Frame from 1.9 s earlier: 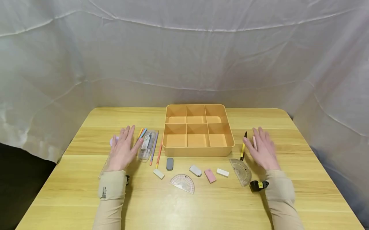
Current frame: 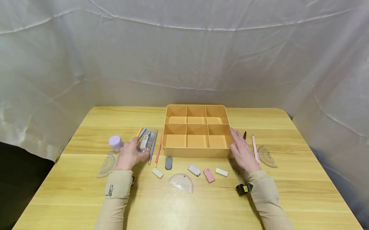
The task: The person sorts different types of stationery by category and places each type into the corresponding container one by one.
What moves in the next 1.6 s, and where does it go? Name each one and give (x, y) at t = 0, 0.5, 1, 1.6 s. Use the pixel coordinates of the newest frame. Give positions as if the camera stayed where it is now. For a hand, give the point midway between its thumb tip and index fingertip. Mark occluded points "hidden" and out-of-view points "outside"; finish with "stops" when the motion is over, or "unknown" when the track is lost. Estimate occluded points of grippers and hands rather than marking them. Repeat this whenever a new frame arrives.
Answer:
clear plastic compass case: (146, 142) (146, 140) (145, 130) (157, 120)
left hand: (145, 145) (144, 145) (143, 136) (155, 127)

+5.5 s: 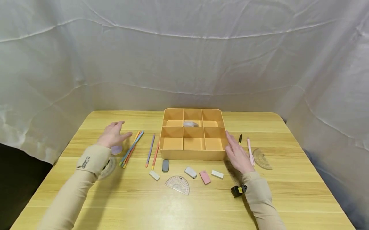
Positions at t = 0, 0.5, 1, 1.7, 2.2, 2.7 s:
purple pencil sharpener: (116, 149) (116, 149) (116, 147) (117, 146) (118, 145) (123, 140)
left hand: (129, 127) (118, 134) (120, 140) (120, 144) (121, 141) (126, 136)

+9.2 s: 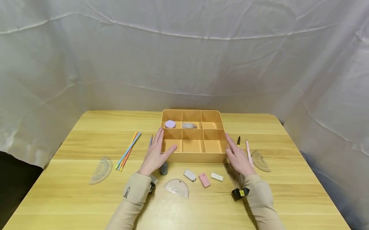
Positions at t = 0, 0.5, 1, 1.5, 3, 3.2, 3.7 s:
yellow and black pen: (238, 142) (238, 142) (237, 150) (234, 151) (237, 146) (238, 136) (224, 125)
right hand: (227, 139) (237, 139) (237, 154) (235, 160) (237, 155) (237, 146) (229, 132)

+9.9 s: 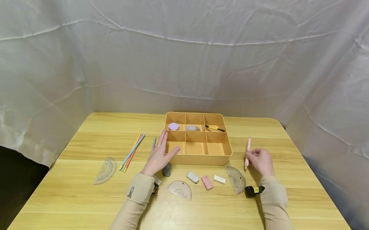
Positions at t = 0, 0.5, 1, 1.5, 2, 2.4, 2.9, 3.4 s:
pale pink pen: (248, 153) (250, 146) (251, 140) (247, 135) (243, 131) (241, 126) (234, 124) (226, 127)
right hand: (248, 154) (251, 144) (252, 141) (250, 139) (248, 133) (246, 128) (240, 125) (230, 126)

